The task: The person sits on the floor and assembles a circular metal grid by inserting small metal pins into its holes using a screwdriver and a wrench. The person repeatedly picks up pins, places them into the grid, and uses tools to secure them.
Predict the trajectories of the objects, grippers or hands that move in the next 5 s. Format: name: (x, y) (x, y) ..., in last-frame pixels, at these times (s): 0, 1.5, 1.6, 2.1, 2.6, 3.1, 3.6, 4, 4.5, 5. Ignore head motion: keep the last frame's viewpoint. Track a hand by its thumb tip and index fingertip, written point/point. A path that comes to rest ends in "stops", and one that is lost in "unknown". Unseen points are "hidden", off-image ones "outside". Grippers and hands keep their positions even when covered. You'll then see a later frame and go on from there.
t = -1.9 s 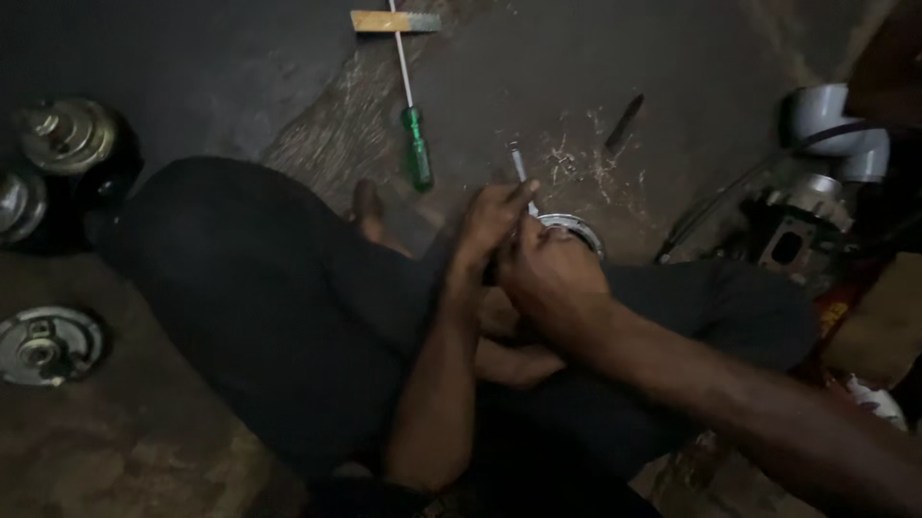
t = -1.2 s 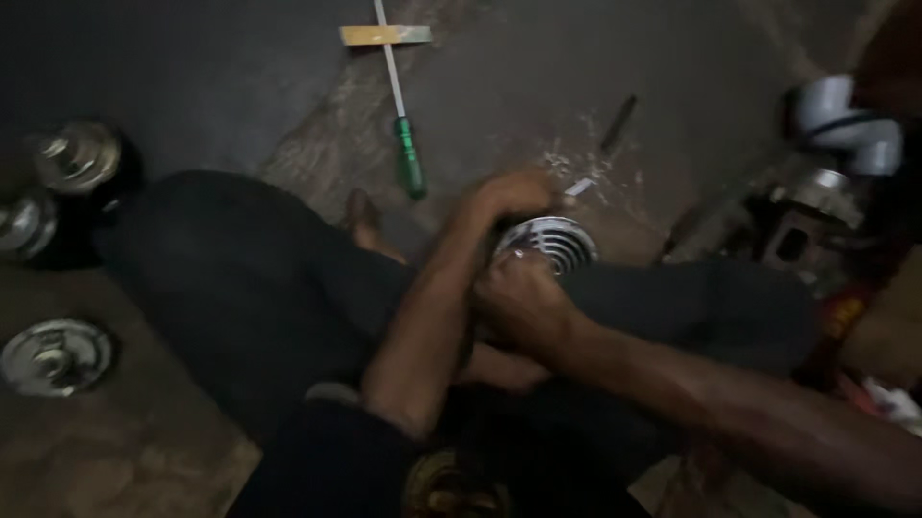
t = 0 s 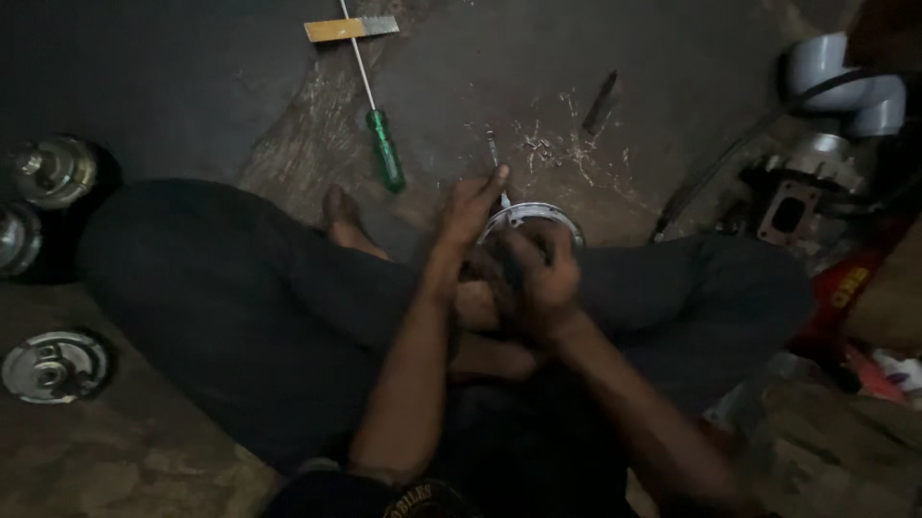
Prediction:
small silver wrench: (498, 168) (467, 178) (476, 178) (463, 182) (467, 179) (475, 177) stops
short green-handled screwdriver: (506, 255) (487, 250) (489, 252) (474, 265) (495, 261) (504, 257) (507, 252) (507, 248) stops
left hand: (505, 167)/(501, 202) (472, 178)/(485, 180) (483, 181)/(486, 176) (468, 185)/(474, 199) (474, 180)/(485, 197) (482, 177)/(490, 195) stops
right hand: (490, 252)/(503, 227) (464, 266)/(479, 242) (454, 271)/(474, 251) (452, 294)/(448, 265) (467, 286)/(468, 257) (475, 277)/(476, 251) (469, 292)/(476, 254) (475, 281)/(480, 257) (490, 282)/(497, 251) (490, 283)/(500, 247)

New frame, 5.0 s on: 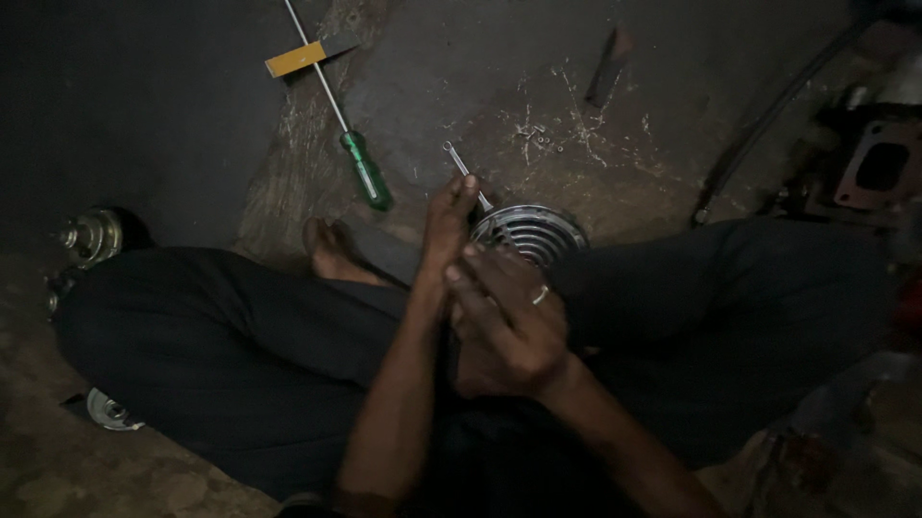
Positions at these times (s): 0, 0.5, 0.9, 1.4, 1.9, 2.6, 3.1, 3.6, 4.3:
small silver wrench: (467, 176) (468, 174) (469, 174) (470, 173) (471, 173) (472, 171) (468, 171) (450, 154) (407, 179)
short green-handled screwdriver: (474, 265) (479, 274) (478, 271) (478, 273) (477, 268) (477, 267) (473, 279) (463, 285) (461, 288)
left hand: (473, 177)/(488, 197) (474, 174)/(488, 194) (475, 173)/(490, 194) (476, 171)/(490, 192) (477, 172)/(492, 193) (476, 172)/(492, 191) (469, 166)/(484, 186) (468, 147)/(474, 138) (433, 190)/(420, 181)
right hand: (457, 314)/(456, 275) (444, 308)/(440, 277) (448, 310)/(443, 271) (452, 303)/(445, 275) (461, 308)/(459, 280) (462, 303)/(458, 275) (452, 323)/(448, 282) (457, 316)/(432, 290) (454, 317)/(432, 288)

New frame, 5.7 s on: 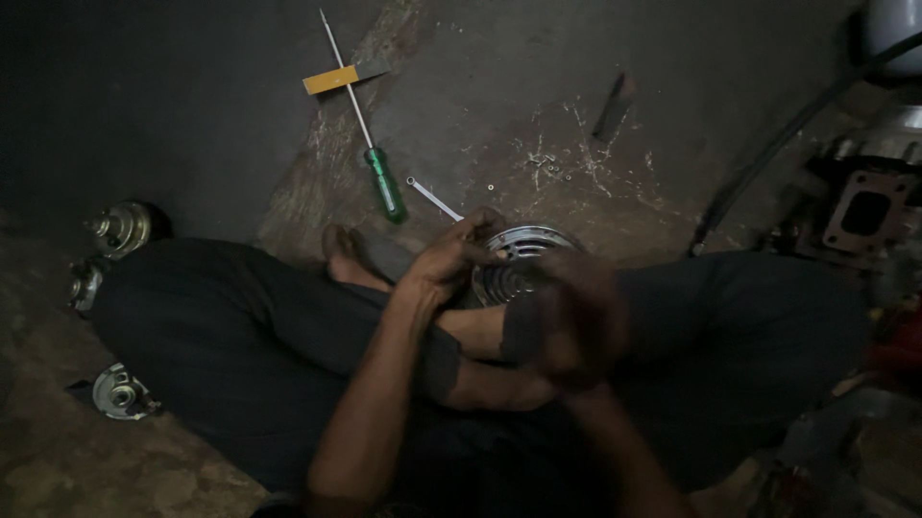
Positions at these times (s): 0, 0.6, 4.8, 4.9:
left hand: (497, 261)/(506, 228) (478, 258)/(506, 231) (453, 79)/(448, 79) (454, 72)/(447, 72)
right hand: (547, 293)/(554, 267) (659, 244)/(657, 232) unknown

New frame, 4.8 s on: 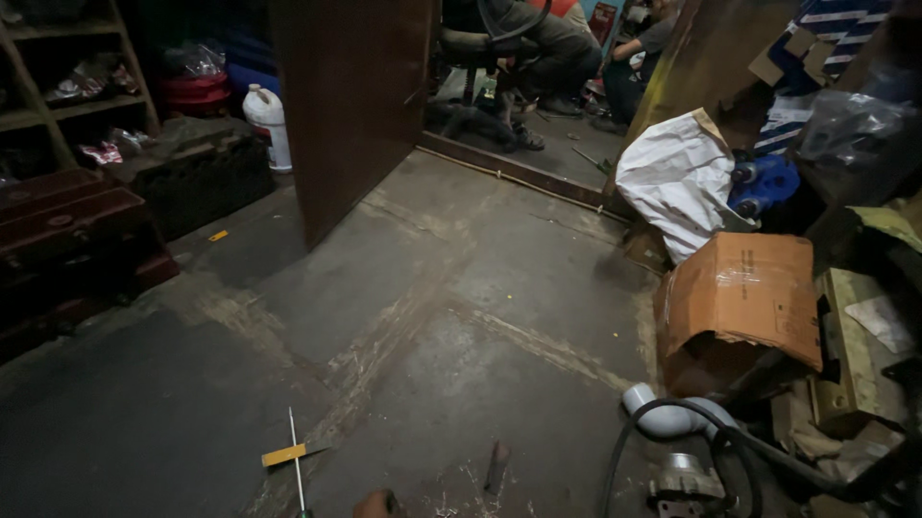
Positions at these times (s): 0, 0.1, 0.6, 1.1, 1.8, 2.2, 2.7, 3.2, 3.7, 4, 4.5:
left hand: (411, 491)/(406, 490) (412, 484)/(406, 485) (439, 487)/(425, 475) (443, 497)/(437, 468) (452, 510)/outside outside (434, 507)/(448, 504) outside outside outside outside

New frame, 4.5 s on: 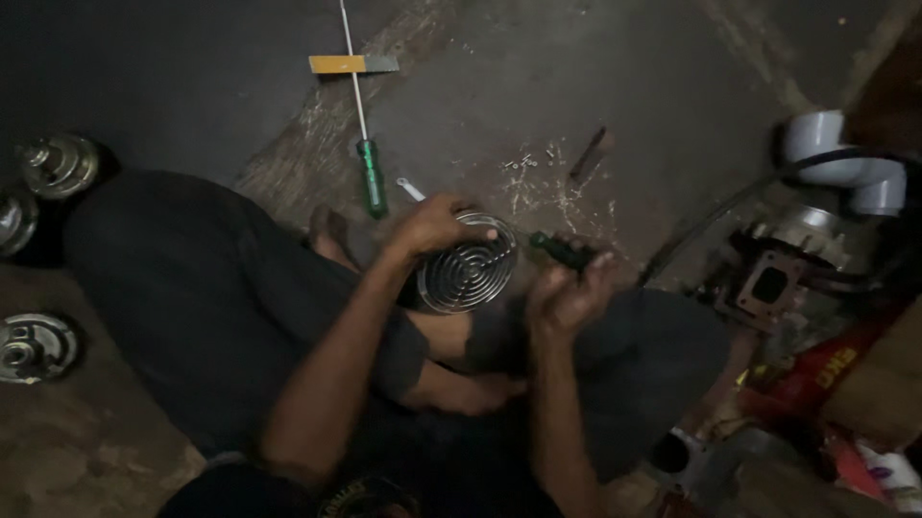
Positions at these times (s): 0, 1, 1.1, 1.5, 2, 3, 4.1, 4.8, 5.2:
round metal horn with circular grille: (465, 265) (443, 259) (441, 256) (438, 255) (432, 250) (427, 246) (408, 273) (432, 284) (433, 290)
small silver wrench: (415, 193) (415, 193) (415, 193) (415, 193) (415, 193) (415, 193) (409, 189) (508, 277) (487, 282)
short green-handled screwdriver: (553, 248) (515, 255) (509, 251) (510, 248) (508, 239) (502, 228) (530, 234) stops
left hand: (493, 237)/(483, 213) (489, 234)/(479, 209) (487, 234)/(479, 207) (488, 227)/(477, 198) (481, 228)/(472, 205) (476, 228)/(467, 203) (452, 311)/(467, 283) (456, 305)/(463, 272) (441, 312)/(460, 274)
right hand: (595, 246)/(594, 233) (520, 271)/(514, 236) (509, 266)/(505, 234) (500, 254)/(501, 229) (501, 251)/(506, 239) (511, 256)/(514, 237) (413, 191)/(399, 158) (517, 269)/(503, 269) (478, 276)/(475, 276)

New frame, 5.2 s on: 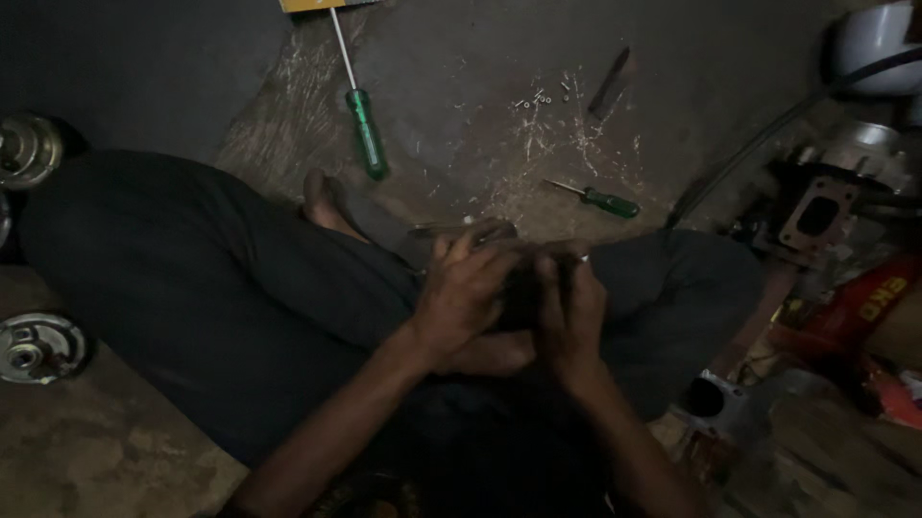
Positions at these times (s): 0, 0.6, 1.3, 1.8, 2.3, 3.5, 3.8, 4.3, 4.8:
small silver wrench: (553, 259) (586, 255) (562, 264) (545, 252) (568, 249) (552, 250) (570, 238) (591, 235) (586, 233)
left hand: (503, 296)/(524, 253) (522, 301)/(544, 258) (520, 297)/(539, 261) (520, 285)/(533, 247) (511, 282)/(534, 242) (516, 281)/(533, 247) (516, 269)/(526, 232) (521, 278)/(531, 232) (521, 276)/(529, 234)
right hand: (553, 257)/(545, 256) (620, 240)/(595, 248) (593, 232)/(574, 243) (584, 224)/(572, 230) (587, 227)/(577, 227) (589, 227)/(574, 236) (602, 218)/(583, 223) (608, 217)/(608, 204) (600, 224)/(614, 192)

